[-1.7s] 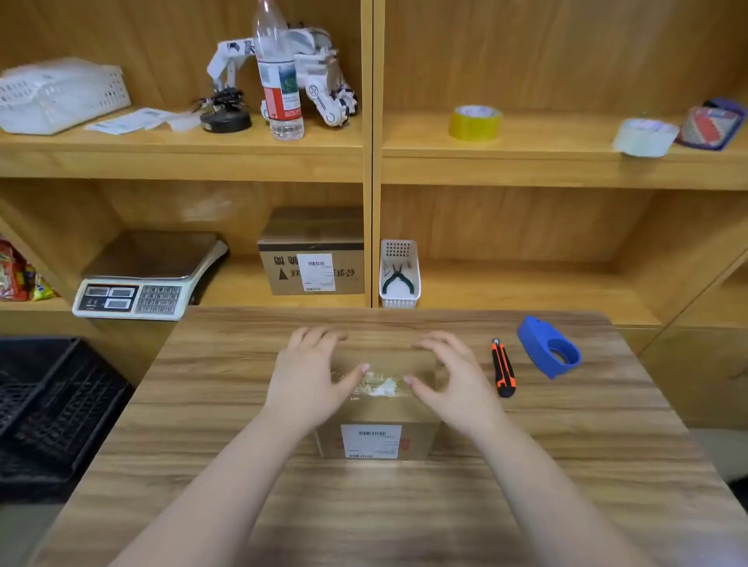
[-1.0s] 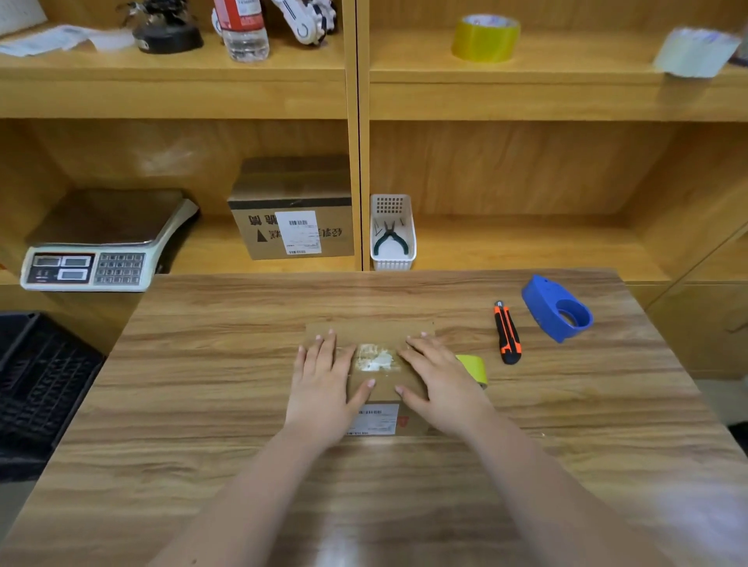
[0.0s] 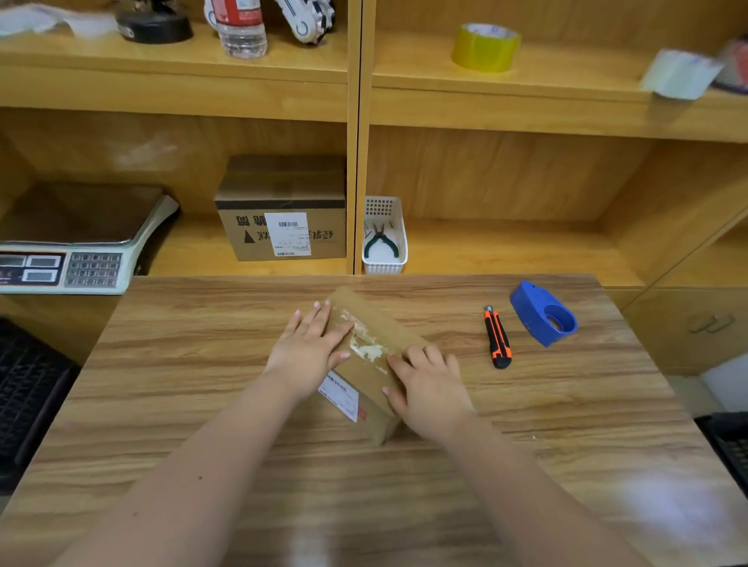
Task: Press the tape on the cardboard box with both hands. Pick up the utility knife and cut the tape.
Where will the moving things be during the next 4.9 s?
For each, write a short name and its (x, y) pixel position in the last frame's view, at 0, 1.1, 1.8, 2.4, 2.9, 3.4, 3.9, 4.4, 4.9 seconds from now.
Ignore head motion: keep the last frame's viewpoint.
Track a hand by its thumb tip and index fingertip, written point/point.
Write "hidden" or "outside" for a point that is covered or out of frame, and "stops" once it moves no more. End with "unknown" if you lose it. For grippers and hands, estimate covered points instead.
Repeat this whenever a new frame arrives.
small taped cardboard box: (369, 365) (367, 329) (377, 329) stops
yellowish clear tape roll: hidden (405, 417) (393, 411) (393, 411) (393, 411) (393, 411) (393, 411) (395, 410) (384, 428)
orange and black utility knife: (497, 337) (497, 337) (497, 337) (496, 329) (491, 363) (467, 357) (456, 355) (453, 367) (440, 372)
left hand: (345, 342)/(347, 308) (375, 354)/(388, 319) (400, 340)/(392, 321) (396, 338)/(393, 314) (395, 342)/(389, 322) (341, 388)/(360, 344) (367, 399)/(367, 389) (402, 400)/(371, 397) (390, 409)/(361, 399)
right hand: (387, 384)/(392, 357) (390, 359)/(390, 330) (498, 346)/(494, 328) (495, 354)/(500, 337) (484, 376)/(492, 375) (472, 378)/(463, 358) (475, 378)/(460, 353) (462, 384)/(460, 374) (460, 381)/(449, 371)

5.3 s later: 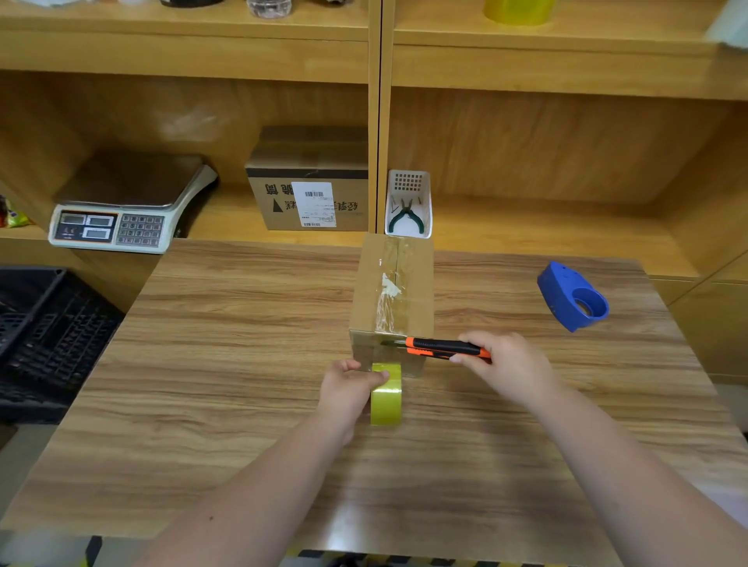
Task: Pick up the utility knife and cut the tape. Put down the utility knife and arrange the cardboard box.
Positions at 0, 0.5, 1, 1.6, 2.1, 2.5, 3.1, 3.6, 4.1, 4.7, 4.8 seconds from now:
yellowish clear tape roll: (386, 394) (383, 393) (380, 397) (385, 401) (380, 405) (366, 419) (363, 423) (347, 428) stops
orange and black utility knife: (444, 348) (431, 352) (428, 358) (440, 363) (449, 371) (465, 426) (457, 450) stops
left hand: (389, 375)/(363, 365) (386, 373)/(362, 364) (384, 378)/(359, 366) (386, 382)/(362, 370) (383, 388)/(358, 375) (364, 432)/(360, 413) (368, 439)/(360, 411) (376, 369)/(354, 314) (385, 354)/(365, 300) (396, 352)/(385, 300) (394, 350)/(386, 303)
right hand: (454, 355)/(456, 345) (441, 357)/(442, 344) (437, 364)/(438, 351) (452, 367)/(456, 357) (459, 376)/(465, 368) (475, 430)/(480, 432) (468, 447)/(479, 448) (417, 355)/(426, 326) (404, 353)/(412, 322) (393, 353)/(405, 318) (393, 352)/(404, 319)

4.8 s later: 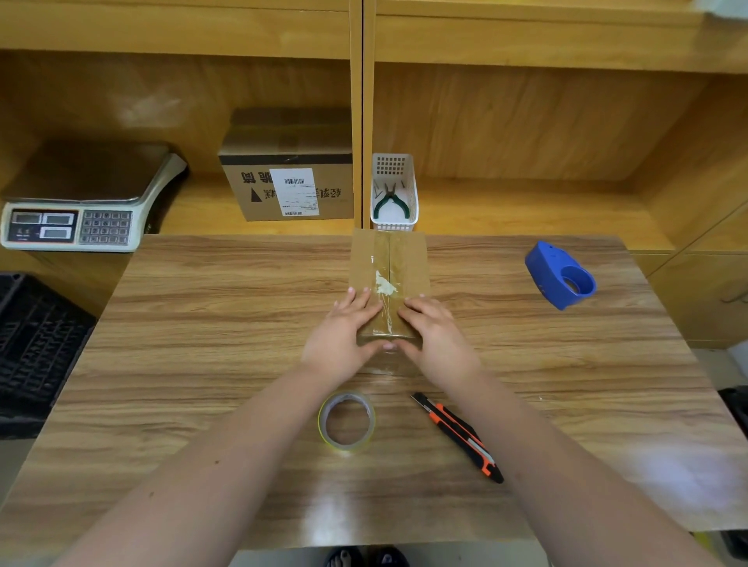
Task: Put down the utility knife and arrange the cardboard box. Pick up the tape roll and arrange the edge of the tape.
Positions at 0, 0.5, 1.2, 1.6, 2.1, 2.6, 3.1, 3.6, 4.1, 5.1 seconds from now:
yellowish clear tape roll: (346, 422) (346, 422) (346, 422) (346, 422) (346, 422) (346, 422) (351, 416) (362, 412) (366, 415) (394, 323)
left hand: (393, 341)/(381, 294) (388, 338)/(381, 297) (384, 338)/(383, 297) (378, 343)/(384, 298) (365, 344)/(382, 300) (372, 388)/(370, 361) (368, 442)/(369, 403) (375, 434)/(367, 392) (371, 420)/(357, 379) (411, 305)/(398, 270)
right hand: (392, 343)/(401, 309) (394, 345)/(404, 315) (390, 349)/(405, 319) (402, 351)/(403, 313) (413, 343)/(402, 308) (403, 384)/(391, 359) (378, 446)/(384, 401) (371, 437)/(375, 402) (378, 410)/(375, 405) (391, 271)/(386, 275)

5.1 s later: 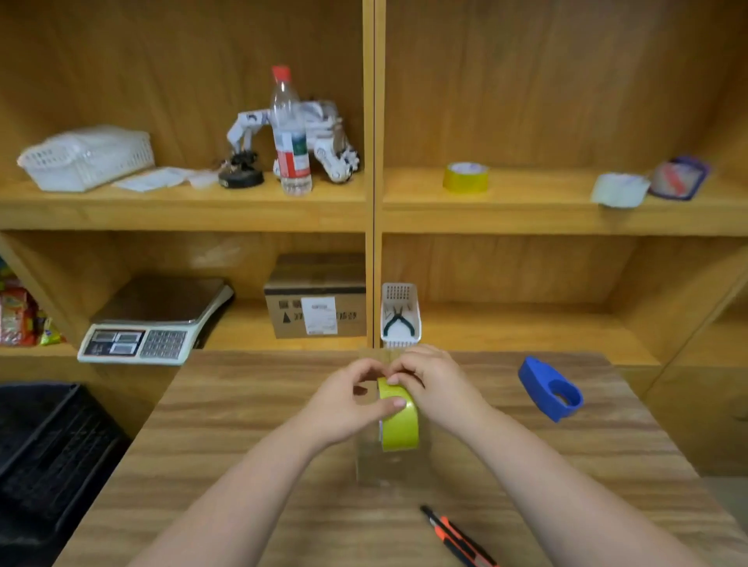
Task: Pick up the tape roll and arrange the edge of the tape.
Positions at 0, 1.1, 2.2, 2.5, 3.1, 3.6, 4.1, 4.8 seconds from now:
yellowish clear tape roll: (397, 414) (416, 282) (400, 218) (404, 231) (410, 247) (416, 253) (410, 252) (381, 242)
left hand: (406, 396)/(398, 370) (440, 233)/(410, 238) (378, 110)/(392, 142) (385, 126)/(398, 154) (407, 148)/(404, 192) (418, 161)/(408, 188) (402, 165)/(400, 176) (381, 142)/(383, 159)
right hand: (393, 371)/(389, 374) (423, 186)/(416, 194) (415, 130)/(413, 94) (410, 150)/(403, 123) (429, 176)/(424, 160) (430, 176)/(428, 184) (419, 168)/(421, 180) (389, 152)/(392, 167)

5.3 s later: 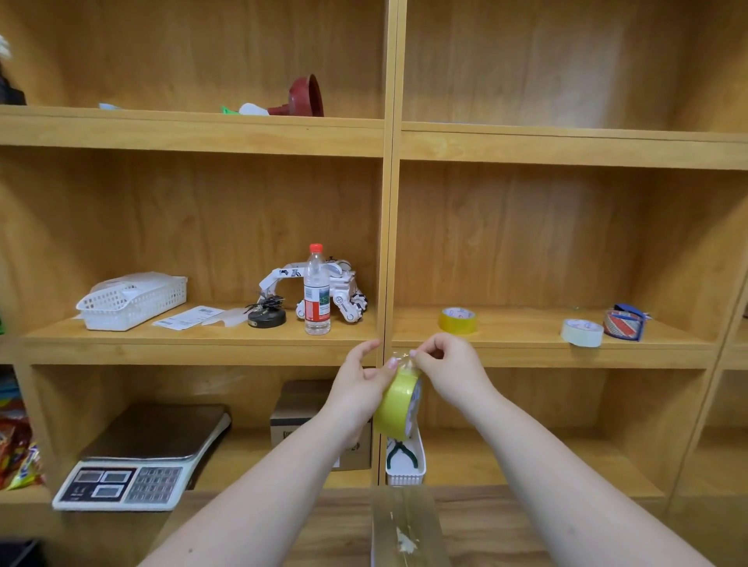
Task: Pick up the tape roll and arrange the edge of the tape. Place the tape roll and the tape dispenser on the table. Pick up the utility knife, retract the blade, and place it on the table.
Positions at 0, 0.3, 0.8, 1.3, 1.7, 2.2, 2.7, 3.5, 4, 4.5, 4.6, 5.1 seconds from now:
yellowish clear tape roll: (399, 402) (392, 399) (392, 413) (437, 418) (477, 413) (546, 434) (602, 482) (610, 540) (614, 529) stops
left hand: (400, 361)/(383, 341) (388, 367)/(382, 344) (380, 382)/(387, 367) (439, 399)/(444, 381) (484, 400)/(481, 382) (560, 436)/(535, 410) (625, 484)/(593, 448) (624, 536)/(597, 496) (618, 520)/(601, 485) (576, 520)/(569, 492) (568, 526)/(559, 496) outside
right hand: (411, 349)/(416, 359) (405, 362)/(410, 371) (402, 386)/(405, 390) (437, 418)/(436, 387) (478, 418)/(481, 388) (557, 449)/(558, 405) (610, 482)/(619, 450) (611, 534)/(633, 510) (611, 521)/(631, 496) (604, 529)/(609, 509) (596, 536)/(600, 513) outside

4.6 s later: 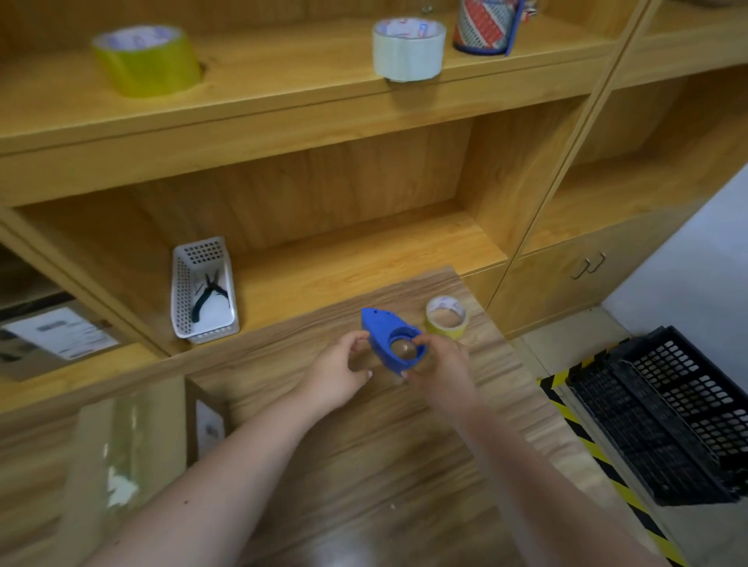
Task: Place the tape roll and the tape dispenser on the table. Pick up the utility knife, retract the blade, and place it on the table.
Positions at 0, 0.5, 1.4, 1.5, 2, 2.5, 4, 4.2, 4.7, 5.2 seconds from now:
orange and black utility knife: hidden outside outside outside outside outside (340, 357) (337, 350) (338, 353) (336, 362)
left hand: (371, 370)/(367, 331) (294, 509)/(290, 455) outside outside outside (270, 551)/(282, 538) (333, 356)/(334, 350) (330, 351)/(330, 345) (334, 361)/(334, 346) (317, 359)/(320, 347)
right hand: (403, 371)/(413, 340) (330, 494)/(338, 457) outside outside outside (288, 565)/outside (339, 386)/(349, 369) (335, 379)/(348, 362) (334, 383)/(349, 362) (339, 375)/(348, 356)

